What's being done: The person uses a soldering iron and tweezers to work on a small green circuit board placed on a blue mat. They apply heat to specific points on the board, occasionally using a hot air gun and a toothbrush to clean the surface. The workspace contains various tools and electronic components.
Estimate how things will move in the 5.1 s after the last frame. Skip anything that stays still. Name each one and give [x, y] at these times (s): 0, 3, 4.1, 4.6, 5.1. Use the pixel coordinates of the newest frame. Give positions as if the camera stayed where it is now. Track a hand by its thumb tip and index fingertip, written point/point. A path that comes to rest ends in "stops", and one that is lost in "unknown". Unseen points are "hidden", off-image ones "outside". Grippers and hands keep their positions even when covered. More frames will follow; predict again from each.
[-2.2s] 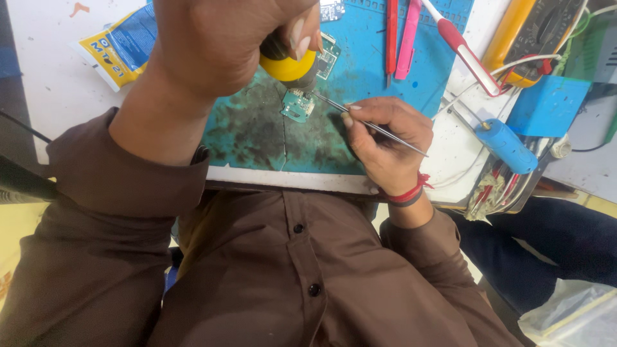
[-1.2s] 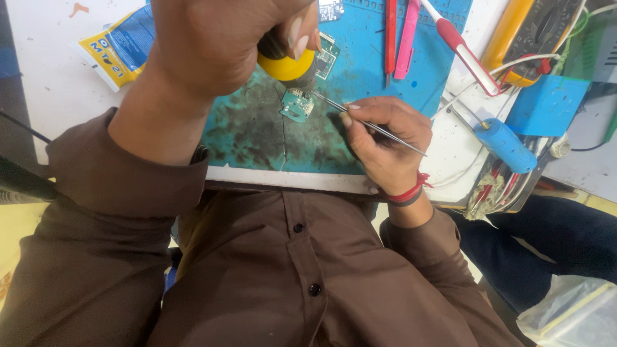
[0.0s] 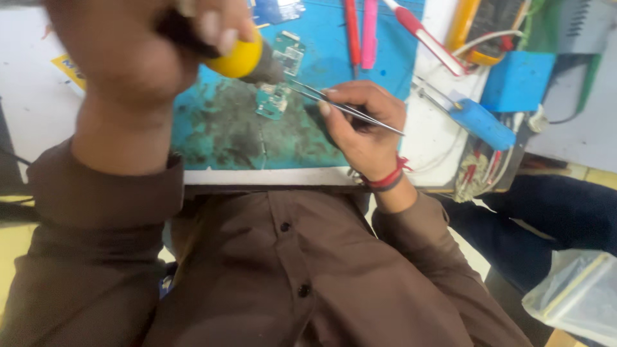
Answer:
metal tweezers: [349, 109] [344, 109] [352, 110] [342, 120] [342, 122]
left hand: [195, 9]/[205, 34] outside [262, 114]/[256, 84] [264, 114]/[256, 98] [265, 114]/[255, 99]
right hand: [325, 107]/[332, 98] [322, 102]/[329, 92] [328, 103]/[338, 93] [320, 111]/[328, 108] [318, 112]/[325, 108]

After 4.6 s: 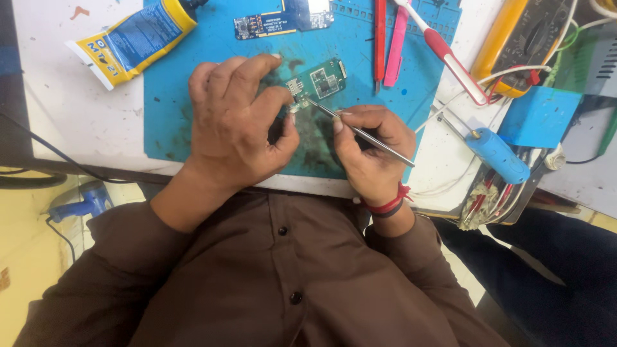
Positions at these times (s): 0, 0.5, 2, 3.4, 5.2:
left hand: [286, 119]/[280, 103] [286, 119]/[279, 104] [289, 119]/[278, 105] [289, 117]/[276, 95] [254, 102]/[236, 74]
right hand: [340, 122]/[348, 119] [338, 122]/[345, 119] [341, 119]/[350, 116] [336, 119]/[344, 117] outside

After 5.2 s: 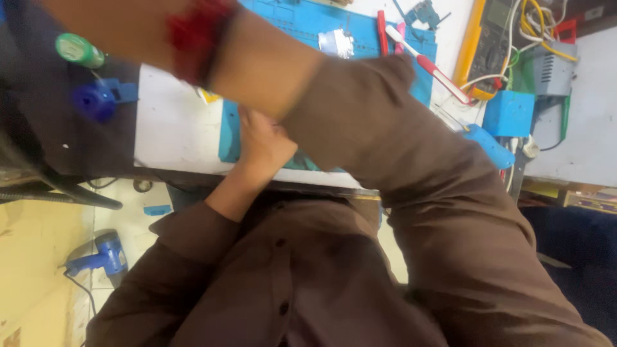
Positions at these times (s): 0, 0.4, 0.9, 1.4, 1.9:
metal tweezers: hidden [269, 80] [252, 174] [233, 272] [183, 263]
small green circuit board: hidden [343, 99] [343, 99] [348, 104] [359, 87]
black corded soldering iron: hidden [495, 54] [417, 60] [377, 74] [397, 77]
left hand: [303, 113]/[292, 92] [306, 96]/[295, 82] [257, 195]/[248, 182] [215, 303]/[216, 295] [156, 281]/[162, 276]
right hand: [161, 42]/[140, 3] [450, 100]/[468, 73] [373, 98]/[390, 78] [360, 117]/[367, 93] [369, 118]/[386, 100]

